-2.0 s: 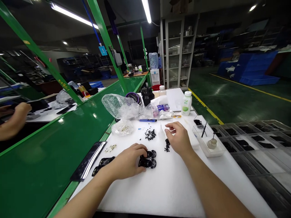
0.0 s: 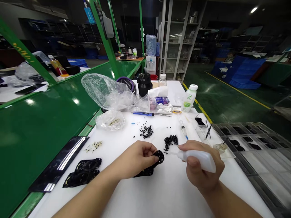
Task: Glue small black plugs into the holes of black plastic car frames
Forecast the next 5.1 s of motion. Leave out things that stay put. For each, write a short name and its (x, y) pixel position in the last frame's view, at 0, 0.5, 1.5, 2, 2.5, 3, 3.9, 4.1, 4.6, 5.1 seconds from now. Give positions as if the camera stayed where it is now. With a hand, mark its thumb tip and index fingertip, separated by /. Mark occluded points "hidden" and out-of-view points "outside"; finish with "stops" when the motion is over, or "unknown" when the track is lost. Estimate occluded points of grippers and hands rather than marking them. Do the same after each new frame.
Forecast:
black plastic car frame: (156, 159) (156, 160) (155, 161) (155, 161) (155, 162) (154, 158) (154, 158) (153, 158) (152, 156) (148, 151)
translucent glue squeeze bottle: (198, 160) (195, 158) (192, 159) (192, 159) (192, 158) (199, 164) (193, 164) (192, 164) (202, 155) (171, 124)
left hand: (160, 158)/(158, 162) (159, 160)/(159, 163) (159, 161)/(159, 164) (158, 160)/(159, 163) (158, 161)/(158, 164) (156, 156)/(156, 159) (157, 157)/(158, 161) (157, 156)/(158, 160) (156, 153)/(156, 157) (152, 146)/(144, 150)
right hand: (187, 159)/(182, 150) (182, 155)/(178, 150) (179, 156)/(176, 150) (178, 156)/(176, 150) (178, 156)/(176, 149) (191, 161)/(183, 156) (180, 161)/(176, 156) (179, 161)/(176, 156) (198, 153)/(188, 144) (170, 127)/(171, 121)

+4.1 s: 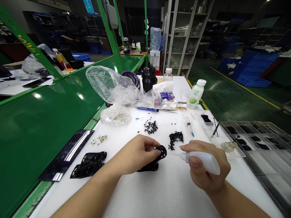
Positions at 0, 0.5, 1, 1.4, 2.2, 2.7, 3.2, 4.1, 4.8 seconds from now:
black plastic car frame: (159, 154) (157, 151) (153, 146) (153, 144) (155, 146) (155, 147) (159, 145) (186, 130) (184, 131)
translucent glue squeeze bottle: (202, 161) (214, 153) (177, 120) (182, 122) (172, 126) stops
left hand: (162, 152)/(163, 155) (161, 149)/(160, 153) (157, 141)/(149, 145) (157, 138)/(150, 141) (160, 138)/(151, 145) (159, 139)/(151, 143) (162, 139)/(156, 144) (139, 129)/(142, 131) (141, 136)/(142, 142)
right hand: (187, 158)/(184, 152) (209, 150)/(197, 140) (176, 123)/(176, 116) (182, 124)/(182, 119) (174, 129)/(171, 122) (178, 130)/(178, 116) (158, 144)/(157, 143) (188, 129)/(186, 130) (186, 130)/(184, 131)

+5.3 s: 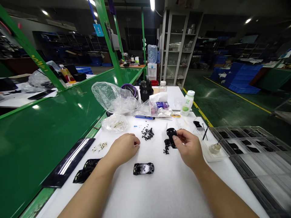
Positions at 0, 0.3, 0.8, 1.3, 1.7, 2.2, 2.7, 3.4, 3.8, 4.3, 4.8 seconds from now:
black plastic car frame: (172, 137) (172, 138) (172, 138) (175, 135) (171, 138) (168, 143) (168, 145) (167, 145) (166, 146) (165, 148) (165, 151)
small black plug: hidden hidden hidden hidden hidden (153, 132) (154, 134) (157, 136) (158, 138) (159, 141) hidden
left hand: (137, 145)/(139, 147) (137, 144)/(139, 150) (133, 131)/(135, 134) (161, 148)/(164, 150) (160, 145)/(162, 148) (154, 133)/(154, 132) (155, 135)/(154, 133) (158, 137)/(154, 135) (159, 139)/(156, 136) (160, 141)/(158, 141) (159, 147)/(156, 142)
right hand: (174, 137)/(173, 139) (173, 137)/(173, 139) (173, 138)/(173, 140) (176, 133)/(176, 137) (172, 136)/(171, 138) (170, 141)/(167, 143) (169, 143)/(166, 146) (167, 144)/(163, 146) (166, 146)/(163, 148) (165, 148)/(162, 151) (165, 152)/(160, 155)

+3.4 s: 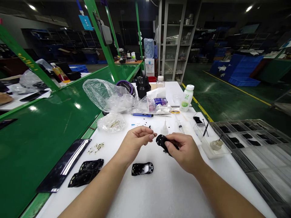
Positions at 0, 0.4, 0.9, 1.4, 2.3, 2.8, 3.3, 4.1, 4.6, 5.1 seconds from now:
black plastic car frame: (165, 144) (164, 146) (163, 147) (163, 151) stops
thin dark applicator stick: (221, 137) (221, 137) (221, 137) (221, 137) (221, 137) (221, 137) (221, 137) (224, 138) (226, 138) (174, 152)
left hand: (155, 137)/(152, 133) (157, 138)/(154, 135) (158, 140)/(156, 139) (157, 147)/(155, 141) (157, 146)/(156, 140) (156, 145)/(156, 142) (157, 144)/(156, 142) stops
right hand: (166, 143)/(162, 145) (165, 145)/(161, 148) (164, 147)/(161, 150) (164, 151)/(159, 155) (164, 151)/(159, 152) (164, 151)/(158, 152) (164, 151)/(160, 154) (186, 135)/(183, 131) (223, 135)/(226, 136) (178, 159)/(176, 153)

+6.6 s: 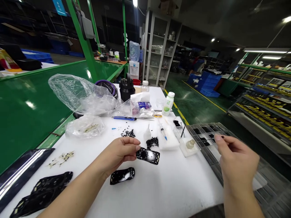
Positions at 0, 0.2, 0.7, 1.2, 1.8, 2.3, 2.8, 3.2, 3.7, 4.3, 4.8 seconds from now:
black plastic car frame: (148, 156) (147, 155) (147, 154) (148, 150) (149, 148) (152, 146) (151, 147) (152, 146) (153, 145) (153, 145) (151, 147)
thin dark applicator stick: (209, 139) (197, 138) (193, 140) stops
small black plug: hidden hidden hidden hidden hidden hidden hidden hidden (129, 139) (135, 139) (139, 145)
left hand: (141, 148)/(138, 144) (141, 148)/(138, 144) (139, 146)/(137, 142) (141, 143)/(138, 141) (133, 137)/(131, 136) (111, 141)/(114, 143) (120, 141)/(122, 144) (117, 137)/(117, 141) (129, 140)/(126, 139) (137, 142)/(131, 138) (139, 147)/(134, 144)
right hand: (217, 138)/(218, 137) (201, 137)/(201, 136) (191, 141)/(195, 134) (146, 160)/(147, 145) (149, 155)/(149, 142) (151, 152)/(151, 140) (150, 154)/(151, 141) (151, 152)/(151, 140) (151, 152)/(152, 139) (152, 151)/(153, 139) (151, 153)/(151, 140)

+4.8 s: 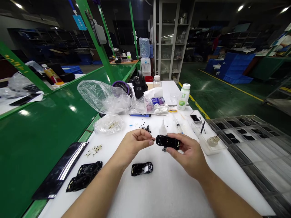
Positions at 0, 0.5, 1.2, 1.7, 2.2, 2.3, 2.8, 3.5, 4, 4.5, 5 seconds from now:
black plastic car frame: (167, 142) (166, 143) (165, 146) (164, 145) (164, 142) (164, 143) (166, 147) (167, 149) (167, 149) (165, 144) (161, 140)
thin dark applicator stick: (217, 135) (217, 135) (217, 135) (217, 135) (220, 134) (220, 135) (183, 158) (171, 157) (166, 160) (234, 135) hidden
left hand: (155, 142)/(150, 139) (157, 144)/(151, 138) (157, 148)/(153, 142) (155, 149)/(152, 142) (156, 146)/(152, 139) (156, 147)/(152, 140) (157, 151)/(154, 143) (158, 154)/(155, 144) (158, 153)/(155, 145) (155, 148)/(152, 141) (153, 144)/(149, 137)
right hand: (167, 148)/(166, 136) (166, 150)/(165, 137) (165, 153)/(163, 140) (166, 157)/(168, 132) (220, 134)/(220, 136) (219, 134)/(220, 136) (183, 163)/(182, 157) (175, 163)/(170, 156) (173, 169)/(166, 163) (242, 135)/(244, 137) (197, 143)/(198, 131)

